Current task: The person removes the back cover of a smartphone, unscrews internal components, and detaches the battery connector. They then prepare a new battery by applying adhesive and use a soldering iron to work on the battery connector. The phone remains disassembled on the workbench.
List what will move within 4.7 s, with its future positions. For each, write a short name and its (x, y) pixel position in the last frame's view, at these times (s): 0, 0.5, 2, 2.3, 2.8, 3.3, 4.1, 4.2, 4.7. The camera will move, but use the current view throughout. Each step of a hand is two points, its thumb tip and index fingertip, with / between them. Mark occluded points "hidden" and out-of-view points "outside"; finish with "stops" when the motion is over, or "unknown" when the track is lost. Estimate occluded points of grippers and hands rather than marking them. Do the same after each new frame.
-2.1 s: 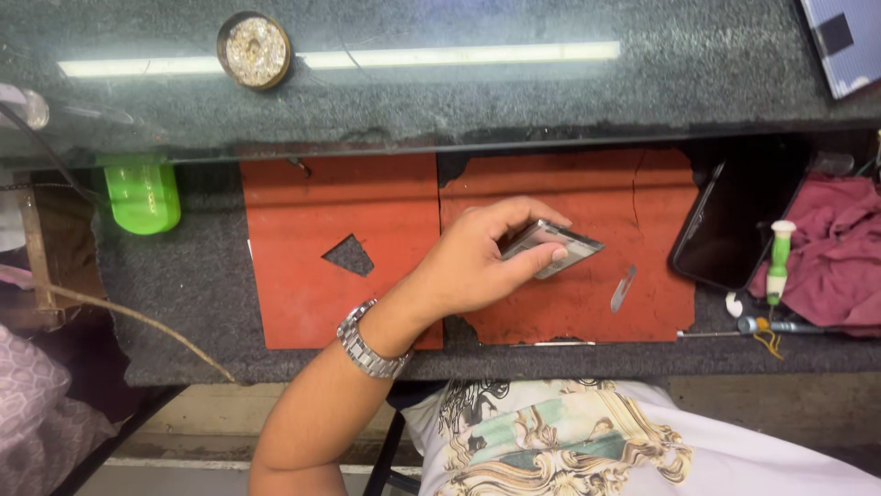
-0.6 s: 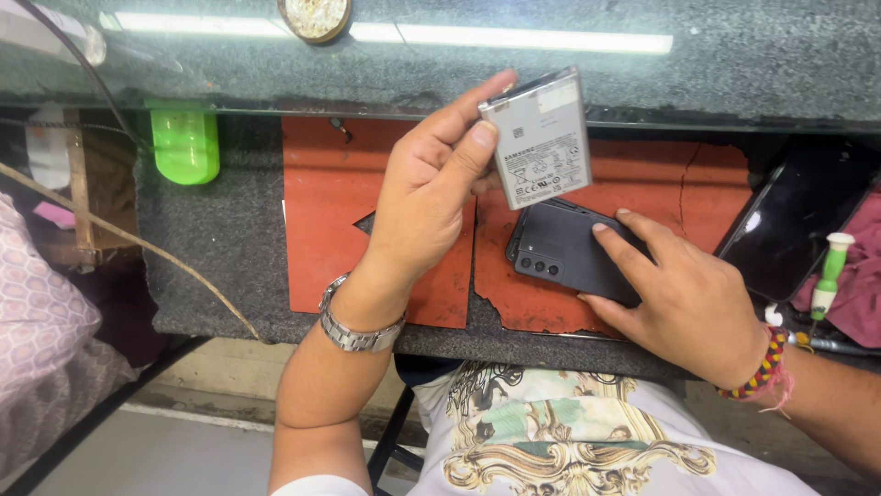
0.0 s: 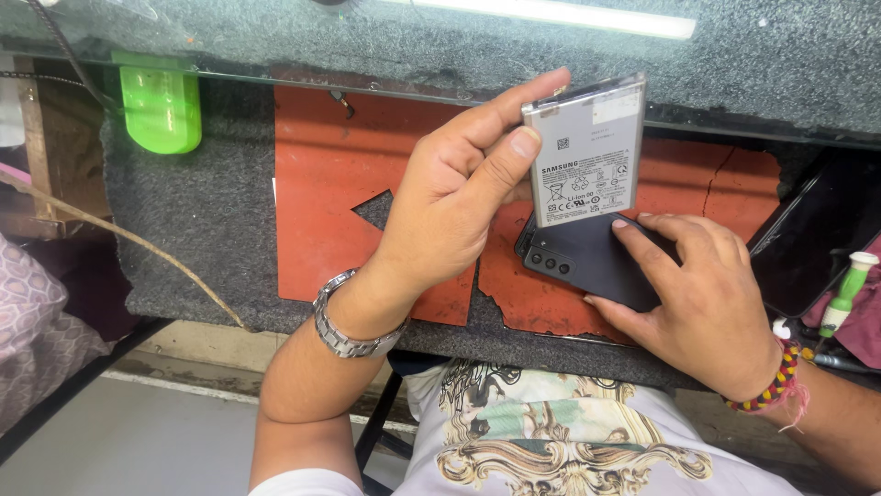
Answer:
silver Samsung battery: (586, 152) (585, 161) (523, 100) (537, 106) (512, 98) (454, 63) stops
dark gray phone back cover: (599, 260) (596, 260) (587, 245) (585, 243) (588, 240) (694, 190) stops
opened smartphone body: (591, 265) (591, 265) (591, 265) (591, 265) (591, 265) (591, 265) (642, 279) (661, 272) (615, 258)
black inner cover with flexible sheet: hidden hidden hidden hidden hidden (585, 240) (623, 252) (632, 237) (607, 245)
left hand: (527, 141)/(555, 90) (530, 150)/(557, 99) (484, 105)/(484, 38) (494, 117)/(507, 69) (475, 94)/(434, 8) (467, 100)/(405, 29) (526, 219)/(516, 82) (576, 275)/(601, 114) (527, 162)/(651, 192)
right hand: (602, 300)/(621, 225) (597, 298)/(620, 227) (589, 298)/(613, 223) (586, 297)/(611, 220) (586, 295)/(614, 220) (629, 253)/(668, 190) (612, 319)/(699, 213) (609, 312)/(724, 206) (632, 342)/(636, 272)

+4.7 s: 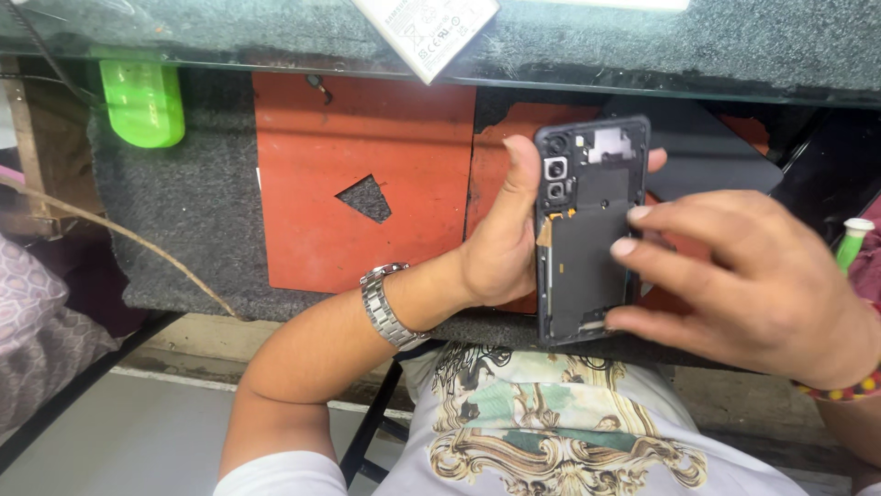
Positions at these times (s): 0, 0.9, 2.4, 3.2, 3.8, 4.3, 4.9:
opened smartphone body: (589, 230) (600, 244) (577, 239) (560, 244) (577, 250) (571, 240) (567, 233)
light blue screwdriver: (835, 340) (835, 340) (835, 340) (835, 340) (863, 354) (705, 250) (727, 233)
black inner cover with flexible sheet: (592, 220) (603, 234) (583, 233) (567, 236) (584, 239) (578, 231) (573, 225)
left hand: (508, 140)/(638, 165) (548, 165)/(648, 201) (538, 150)/(634, 225) (528, 151)/(634, 206) (554, 158)/(648, 221) (542, 146)/(647, 207) (538, 146)/(620, 216)
right hand: (622, 317)/(620, 245) (651, 307)/(634, 277) (866, 244)/outside outside (829, 358)/(821, 317) (813, 237)/(777, 225) (758, 291)/(693, 254)

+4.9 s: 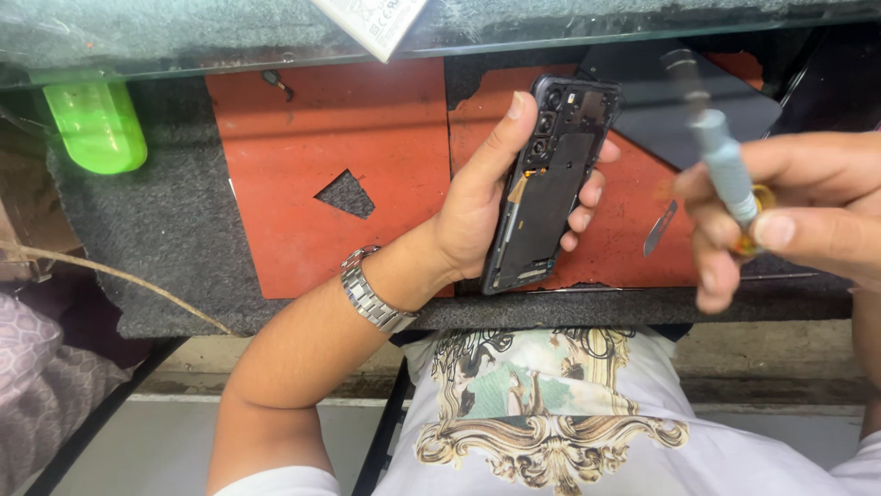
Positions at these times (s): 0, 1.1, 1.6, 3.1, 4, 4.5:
light blue screwdriver: (721, 158) (635, 189) (637, 196) (634, 192) (656, 188) (704, 154)
left hand: (508, 95)/(604, 161) (523, 113)/(595, 164) (535, 129)/(576, 159) (539, 114)/(582, 160) (529, 99)/(598, 166) (525, 101)/(627, 178)
right hand: (759, 217)/(686, 189) (654, 207)/(656, 170) (648, 212)/(657, 178) (642, 230)/(651, 181) (668, 210)/(684, 186) (715, 184)/(733, 141)

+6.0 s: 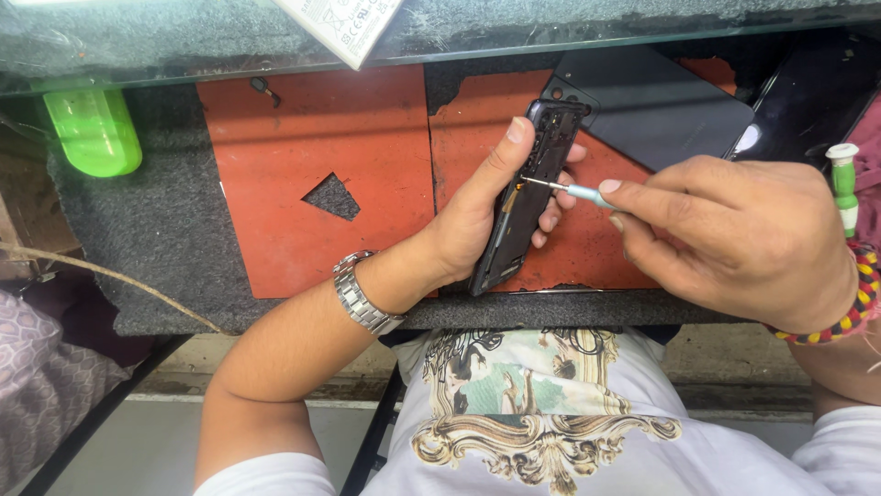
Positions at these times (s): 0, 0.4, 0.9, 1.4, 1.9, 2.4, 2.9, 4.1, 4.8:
light blue screwdriver: (599, 197) (602, 199) (620, 211) (605, 205) (609, 245) (577, 287) (614, 329) (583, 312) (549, 326)
left hand: (509, 122)/(581, 155) (512, 128)/(584, 155) (514, 137)/(581, 157) (509, 131)/(581, 154) (476, 117)/(583, 157) (484, 120)/(577, 162) (474, 118)/(569, 151) (464, 113)/(564, 148) (463, 120)/(553, 141)
right hand: (622, 214)/(617, 189) (625, 217)/(619, 191) (626, 239)/(626, 169) (631, 227)/(628, 207) (566, 283)/(597, 228) (551, 293)/(588, 263) (556, 282)/(603, 290) (550, 278)/(522, 251) (552, 331)/(547, 297)

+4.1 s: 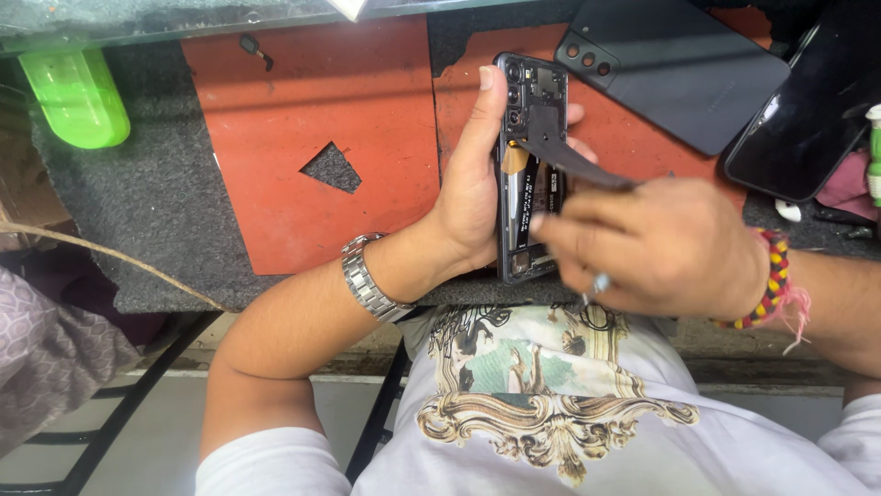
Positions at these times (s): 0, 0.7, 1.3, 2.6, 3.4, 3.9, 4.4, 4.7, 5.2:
opened smartphone body: (531, 168) (528, 163) (530, 163) (546, 180) (552, 189) (554, 195) (530, 160) (529, 147) (543, 137)
light blue screwdriver: (599, 285) (561, 300) (607, 217) (709, 183) (753, 140) (779, 114) (832, 44) (765, 67) (771, 176)
black inner cover with flexible sheet: (562, 149) (546, 159) (565, 147) (604, 147) (732, 46) (702, 65) (739, 51) (653, 145) (645, 79)
small orange flex cable: hidden hidden hidden hidden (555, 173) (554, 186) (532, 138) (528, 126) (543, 124)
left hand: (474, 71)/(580, 111) (473, 80)/(568, 104) (479, 75)/(575, 113) (507, 81)/(614, 153) (509, 88)/(625, 168) (481, 89)/(627, 177) (439, 54)/(603, 110) (432, 44)/(604, 91) (448, 47)/(607, 80)
right hand: (564, 250)/(536, 222) (563, 305)/(560, 270) (587, 217)/(623, 192) (614, 175)/(641, 163) (777, 84)/(773, 111) (700, 107)/(729, 93) (717, 71)/(748, 22) (684, 115)/(719, 61) (704, 219)/(649, 157)

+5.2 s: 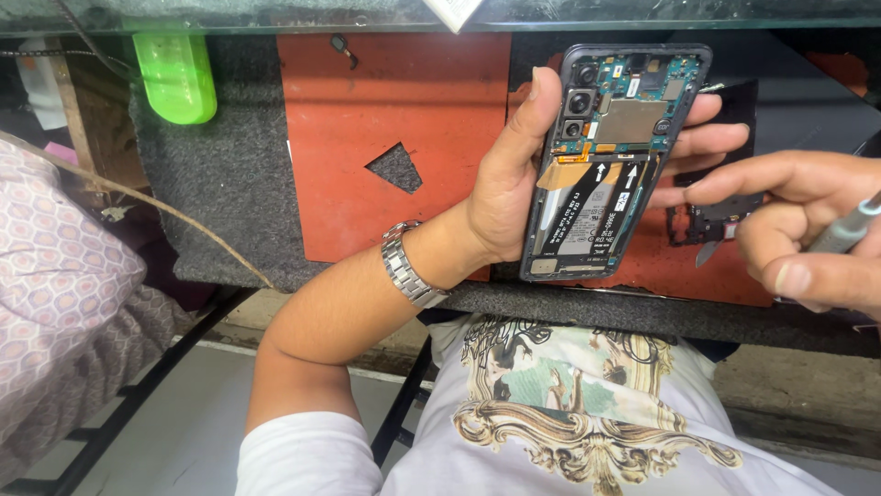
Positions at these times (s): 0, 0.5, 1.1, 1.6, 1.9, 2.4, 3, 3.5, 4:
opened smartphone body: (613, 163) (618, 185) (625, 192) (629, 192) (625, 186) (584, 151) (593, 154) (604, 165) (601, 162)
light blue screwdriver: (847, 229) (742, 245) (706, 236) (719, 207) (712, 218) (625, 308) hidden hidden hidden
small orange flex cable: (613, 150) (622, 173) (625, 180) (626, 186) (628, 189) (626, 213) (624, 240) stops
left hand: (532, 68)/(685, 114) (560, 99)/(676, 139) (586, 128)/(689, 148) (615, 164)/(674, 149) (592, 138)/(679, 134) (516, 84)/(658, 85) (523, 85)/(669, 87) (535, 100)/(675, 101) (532, 92)/(667, 104)
right hand: (767, 264)/(713, 194) (654, 208)/(670, 175) (627, 215)/(632, 185) (626, 211)/(646, 193) (630, 233)/(657, 221) (614, 319)/(620, 288) (853, 116)/(835, 146) (869, 33)/(831, 49) (868, 93)/outside

